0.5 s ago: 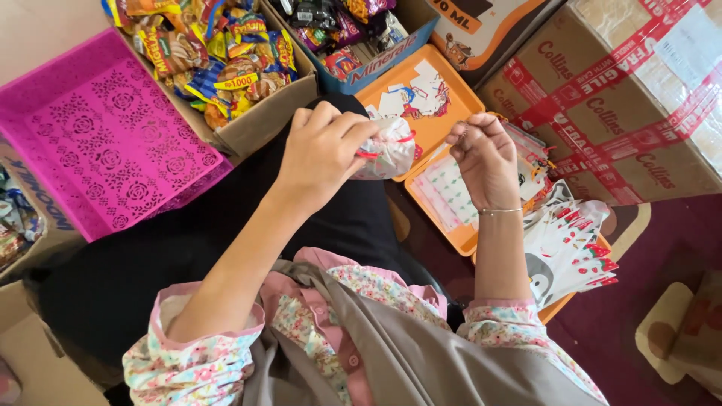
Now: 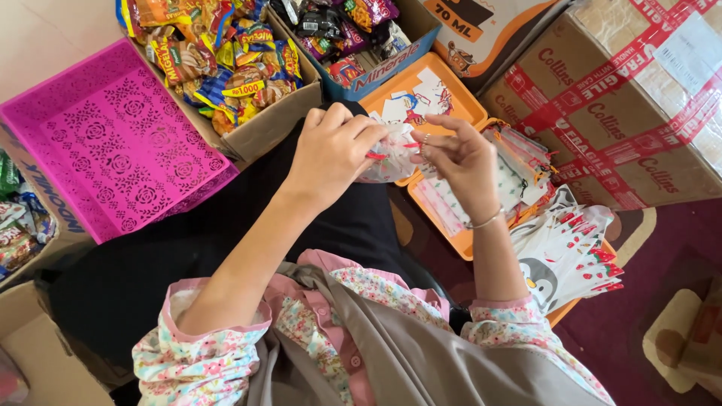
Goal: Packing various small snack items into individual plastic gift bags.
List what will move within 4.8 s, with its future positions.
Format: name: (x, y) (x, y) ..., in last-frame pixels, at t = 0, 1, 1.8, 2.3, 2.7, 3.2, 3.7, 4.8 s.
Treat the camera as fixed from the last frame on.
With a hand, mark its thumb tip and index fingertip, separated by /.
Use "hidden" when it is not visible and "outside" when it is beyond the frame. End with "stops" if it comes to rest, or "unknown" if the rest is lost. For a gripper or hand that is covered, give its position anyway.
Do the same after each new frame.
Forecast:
clear gift bag with red drawstring and tag: (387, 155) (355, 193) (341, 172) (344, 186) (351, 170) (353, 170) (339, 160) (239, 188)
left hand: (379, 150)/(383, 131) (368, 137)/(373, 146) (349, 134)/(342, 135) (369, 123)/(376, 121) (355, 125)/(359, 118) (360, 119)/(359, 114) (323, 140)/(358, 98) (231, 152)/(222, 152)
right hand: (428, 151)/(430, 124) (397, 122)/(385, 121) (359, 151)/(365, 148) (369, 124)/(357, 123) (376, 125)/(376, 110) (398, 110)/(405, 105) (473, 63)/(478, 63) (281, 139)/(279, 122)

